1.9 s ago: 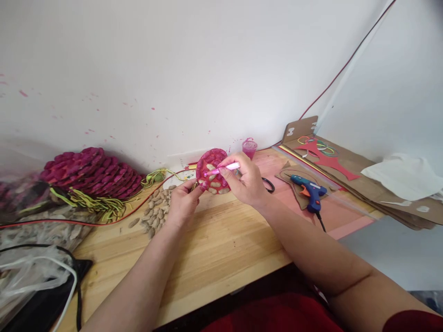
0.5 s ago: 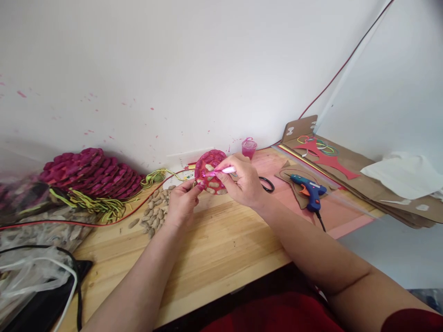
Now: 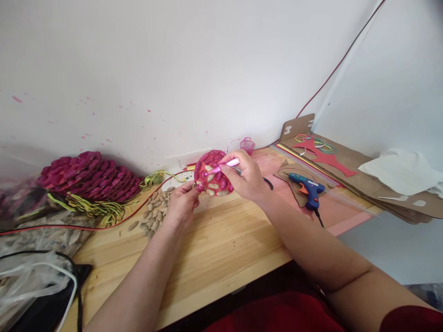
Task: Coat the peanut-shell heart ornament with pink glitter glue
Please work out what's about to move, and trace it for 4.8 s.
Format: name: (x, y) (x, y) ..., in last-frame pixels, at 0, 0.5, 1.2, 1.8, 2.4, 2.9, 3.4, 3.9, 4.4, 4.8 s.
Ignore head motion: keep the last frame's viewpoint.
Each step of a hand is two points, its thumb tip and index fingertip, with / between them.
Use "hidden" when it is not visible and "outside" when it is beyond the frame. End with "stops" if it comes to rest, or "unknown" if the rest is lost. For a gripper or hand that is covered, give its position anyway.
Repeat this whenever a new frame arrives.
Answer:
right hand: (222, 164)/(222, 164) (223, 162)/(223, 162) (221, 163)/(222, 163) (221, 164)/(222, 164) (221, 165)/(221, 166) (221, 164)/(221, 165) (221, 164)/(221, 166) (219, 166)/(220, 168) (216, 169)/(217, 172) (212, 174)/(215, 175)

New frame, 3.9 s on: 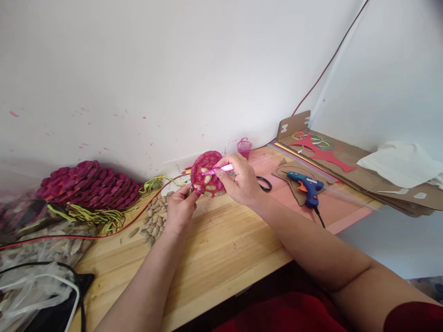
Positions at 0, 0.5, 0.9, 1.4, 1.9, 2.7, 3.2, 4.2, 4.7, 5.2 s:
white and pink glue brush pen: (218, 170) (216, 173) (214, 176) (211, 178) (211, 178) (214, 177) (218, 173) (219, 172) (260, 135) (245, 141)
right hand: (215, 169)/(216, 171) (212, 172)/(213, 175) (209, 177)/(211, 178) (207, 179)/(209, 180) (207, 179)/(209, 180) (211, 175)/(212, 177) (215, 169)/(217, 171) (216, 169)/(218, 171) (253, 132)/(251, 135) (241, 143)/(244, 144)

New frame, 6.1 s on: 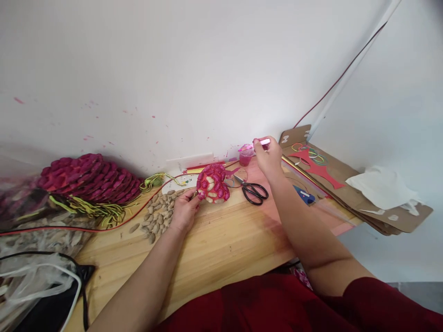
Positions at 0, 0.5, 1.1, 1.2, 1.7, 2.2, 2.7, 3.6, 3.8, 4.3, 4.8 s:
white and pink glue brush pen: (261, 143) (221, 174) (224, 175) (223, 176) (225, 175) (227, 173) (223, 177) (219, 183) stops
right hand: (253, 140)/(253, 144) (219, 172)/(220, 174) (222, 172)/(223, 174) (221, 172)/(223, 175) (223, 172)/(224, 175) (225, 170)/(226, 173) (221, 175)/(222, 177) (215, 183)/(215, 185) stops

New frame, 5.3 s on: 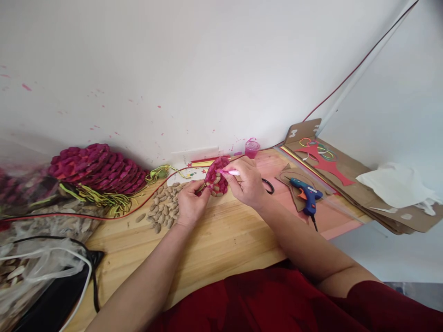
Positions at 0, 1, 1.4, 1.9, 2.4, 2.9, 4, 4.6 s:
white and pink glue brush pen: (228, 172) (222, 180) (223, 180) (222, 180) (225, 178) (225, 178) (231, 168) (232, 168)
right hand: (224, 172)/(225, 174) (219, 181)/(220, 182) (220, 180)/(220, 182) (219, 182)/(219, 184) (221, 179)/(223, 182) (221, 179)/(222, 181) (230, 168)/(230, 168) (230, 167)/(231, 169)

